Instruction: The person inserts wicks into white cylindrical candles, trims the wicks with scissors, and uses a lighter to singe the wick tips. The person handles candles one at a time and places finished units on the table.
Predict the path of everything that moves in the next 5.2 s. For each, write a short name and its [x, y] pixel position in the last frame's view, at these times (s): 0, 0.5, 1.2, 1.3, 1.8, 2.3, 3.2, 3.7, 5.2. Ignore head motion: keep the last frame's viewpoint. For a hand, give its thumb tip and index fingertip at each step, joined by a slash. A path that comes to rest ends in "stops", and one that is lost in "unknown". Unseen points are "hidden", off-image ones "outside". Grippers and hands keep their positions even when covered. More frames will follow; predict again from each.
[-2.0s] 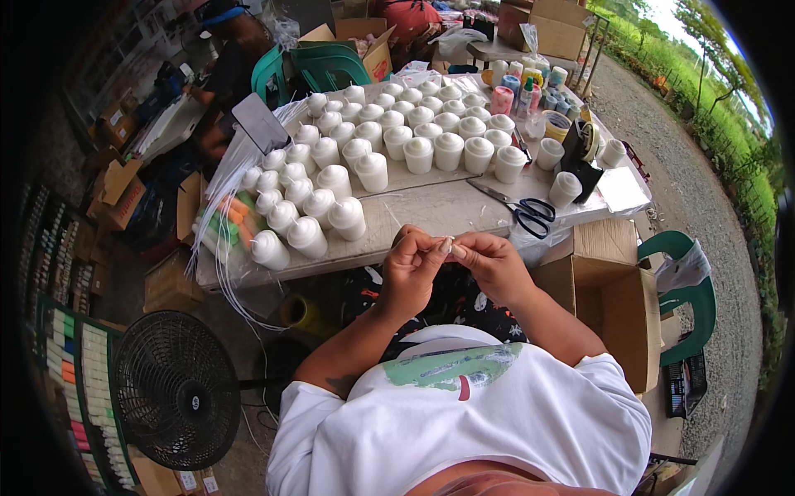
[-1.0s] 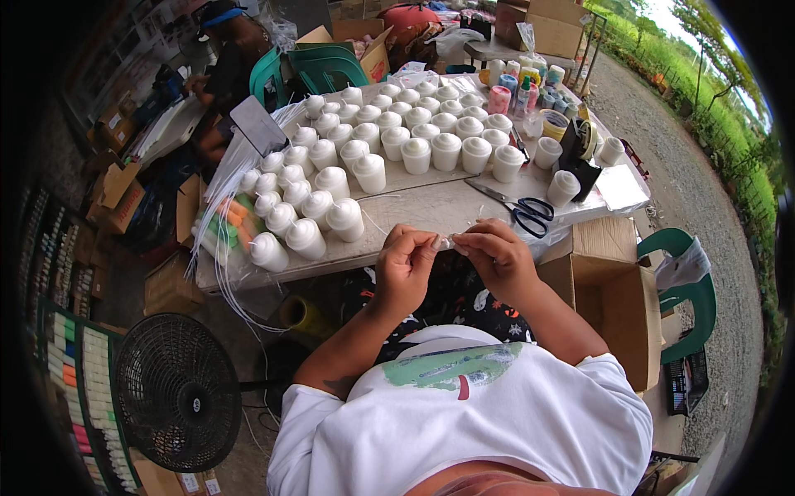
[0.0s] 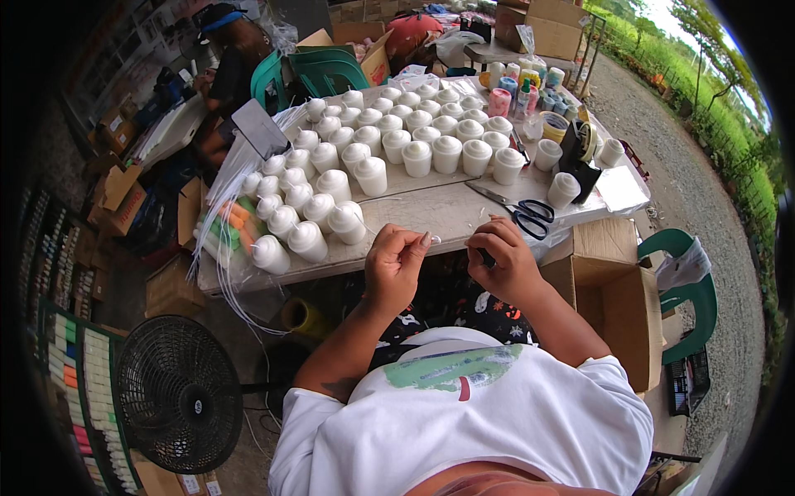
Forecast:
short white wick: [436, 239] [444, 245] [448, 253] [450, 251] [457, 251] [460, 226] [496, 196] [460, 228] [451, 234]
white cylindrical candle: [355, 156] [355, 156] [355, 156] [355, 156] [355, 156] [355, 156] [347, 146] [389, 205] [412, 216]
left hand: [427, 239]/[423, 242] [444, 254]/[442, 254] [438, 254]/[438, 236] [433, 248]/[430, 225] [429, 250]/[432, 241] [437, 225]/[448, 214] [352, 163]/[348, 129] [341, 189]/[383, 182] [381, 209]/[397, 189]
right hand: [470, 255]/[468, 243] [456, 264]/[449, 246] [477, 270]/[475, 262] [481, 263]/[479, 257] [501, 270]/[500, 258] [481, 243]/[472, 242] [525, 223]/[524, 221] [507, 252]/[510, 245] [470, 256]/[471, 249]

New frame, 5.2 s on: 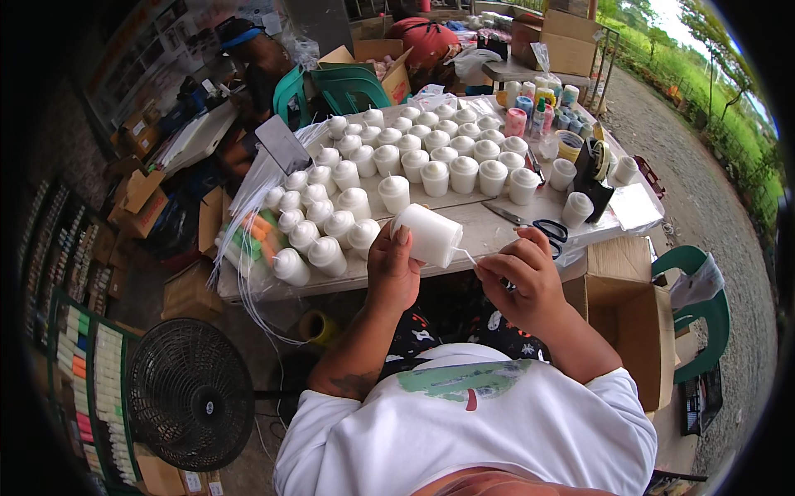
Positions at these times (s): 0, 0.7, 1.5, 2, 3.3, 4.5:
short white wick: [465, 253] [465, 259] [470, 262] [401, 218] hidden hidden
white cylindrical candle: [427, 236] [433, 240] [436, 240] [447, 235] [460, 272] [466, 258]
dark-handled scissors: [524, 224] [524, 224] [524, 224] [524, 224] [526, 228] [590, 274]
left hand: [399, 228]/[414, 209] [411, 232]/[423, 213] [422, 237]/[423, 216] [440, 239]/[430, 204] [476, 301]/[455, 251] [475, 276]/[470, 236]
right hand: [482, 275]/[483, 268] [477, 273]/[479, 265] [478, 275]/[482, 268] [464, 283]/[483, 240] [552, 238]/[546, 235] [533, 292]/[540, 263]

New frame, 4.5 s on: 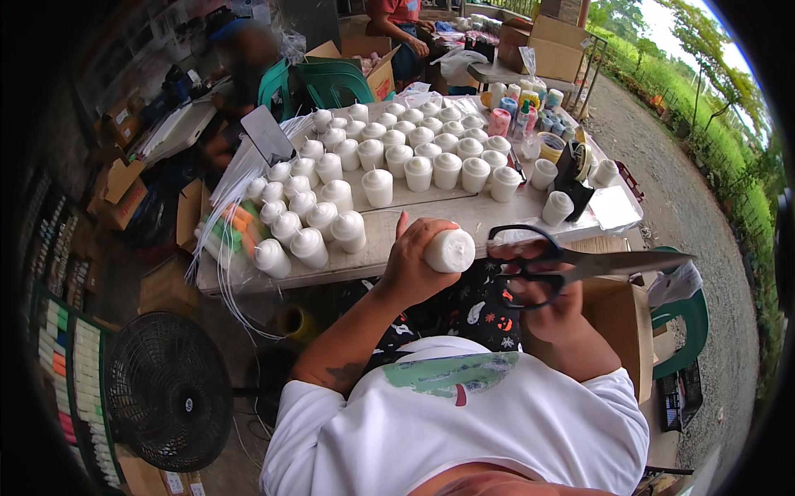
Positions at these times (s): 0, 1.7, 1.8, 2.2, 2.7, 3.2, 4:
white cylindrical candle: [448, 250] [396, 215] [396, 214] [395, 206] [370, 156] [345, 166] [351, 176]
dark-handled scissors: [574, 264] [459, 276] [458, 272] [457, 251] [489, 236] [480, 231] [486, 215]
left hand: [457, 269]/[453, 229] [396, 212]/[404, 198] [395, 209]/[404, 197] [397, 195]/[401, 190] [388, 164]/[365, 147] [342, 183]/[345, 155] [234, 211]/[226, 217]
right hand: [518, 283]/[525, 254] [466, 300]/[454, 306] [463, 291]/[452, 299] [459, 262]/[452, 276] [495, 252]/[501, 241] [499, 247]/[503, 231] [475, 242]/[471, 215]

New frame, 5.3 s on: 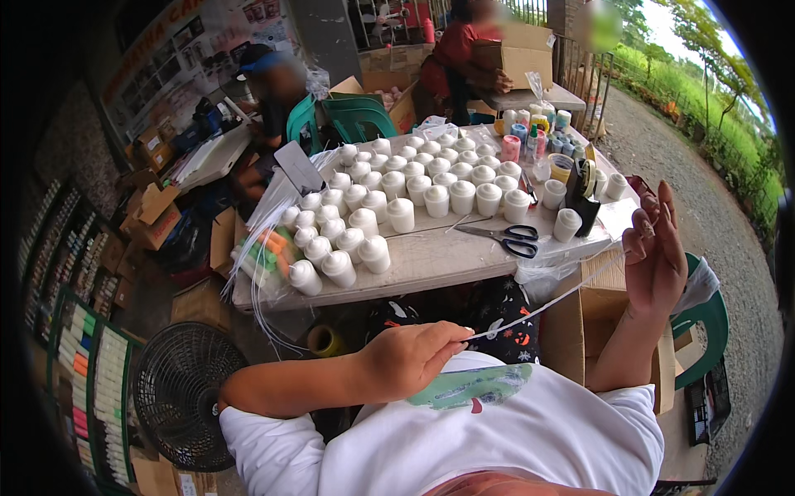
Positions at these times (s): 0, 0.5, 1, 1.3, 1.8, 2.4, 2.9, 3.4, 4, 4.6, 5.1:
white cylindrical candle: [394, 185] [394, 185] [394, 185] [395, 185] [396, 162] [456, 270] [434, 240] [433, 234] [433, 234] [437, 237] [425, 238]
long white wick: [540, 309] [559, 306] [672, 306] [524, 261] [530, 247] [513, 223] [487, 252] [471, 292] [470, 284] [506, 244] [492, 256]
left hand: [456, 347]/[465, 331] [399, 329]/[403, 324] [396, 185]/[386, 167] [399, 195]/[384, 171] [397, 182]/[395, 152] [461, 289]/[464, 247] [454, 258]/[431, 222] [445, 272]/[445, 269] [430, 262]/[429, 267] [452, 252]/[427, 212] [442, 244]/[425, 219]
right hand: [665, 221]/[651, 182] [753, 251]/[760, 238] [718, 172]/[708, 150] [552, 280]/[553, 270] [535, 266]/[531, 261] [484, 257]/[504, 215] [501, 278]/[491, 268] [495, 309]/[495, 308] [506, 303]/[505, 304] [519, 278]/[517, 274] [517, 284]/[518, 278]

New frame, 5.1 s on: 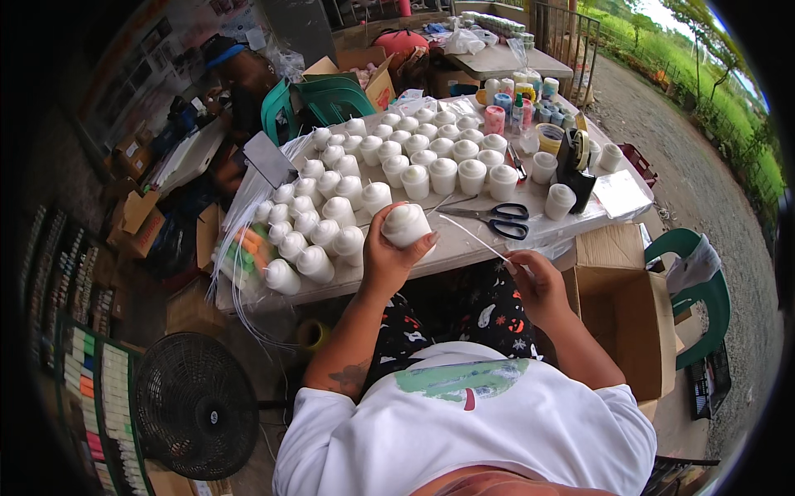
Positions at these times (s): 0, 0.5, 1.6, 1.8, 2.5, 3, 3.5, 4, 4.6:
white cylindrical candle: [405, 227] [402, 227] [443, 244] [446, 246] [424, 229] [407, 215] [407, 215] [407, 215] [419, 217]
long white wick: [481, 242] [463, 260] [475, 265] [476, 264] [483, 247] [520, 264] [470, 303] [555, 345] [518, 270]
left hand: [423, 233]/[404, 205] [371, 215]/[405, 210] [442, 246]/[440, 227] [448, 250]/[439, 228] [432, 231]/[415, 212] [492, 280]/[492, 235] [301, 305]/[303, 297] [318, 342]/[322, 330] [432, 226]/[407, 196]
right hand: [509, 272]/[510, 265] [495, 288]/[494, 279] [486, 277]/[485, 269] [484, 275]/[483, 267] [509, 264]/[509, 257] [544, 284]/[544, 277] [569, 301]/[565, 293] [682, 251]/[684, 229] [540, 286]/[531, 274]

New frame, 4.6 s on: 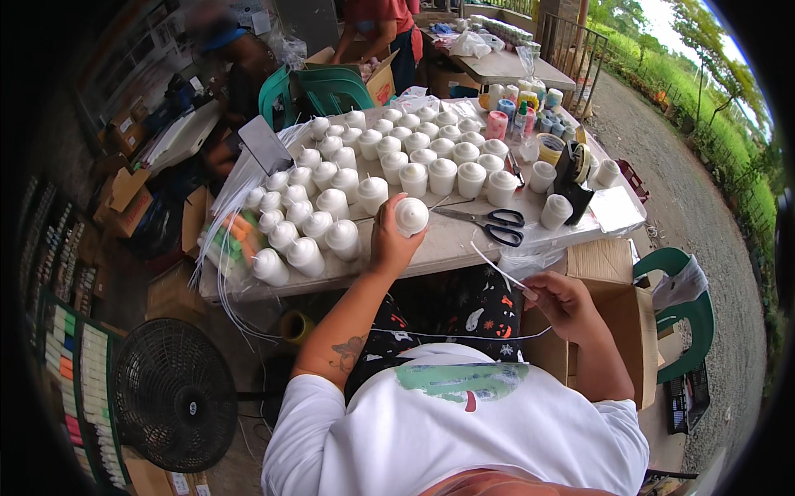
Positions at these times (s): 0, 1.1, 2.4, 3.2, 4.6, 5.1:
white cylindrical candle: [411, 217] [410, 256] [413, 235] [410, 238] [379, 275] [372, 267]
long white wick: [509, 277] [460, 269] [462, 261] [459, 253] [456, 334] [456, 334]
left hand: [423, 227]/[400, 195] [414, 262]/[410, 230] [383, 212]/[420, 223] [376, 218]/[421, 230] [394, 279]/[379, 252] [394, 279]/[374, 250]
right hand: [531, 293]/[523, 282] [492, 281]/[488, 270] [485, 278]/[486, 270] [484, 273]/[486, 263] [440, 216]/[437, 216] [404, 213]/[401, 208]

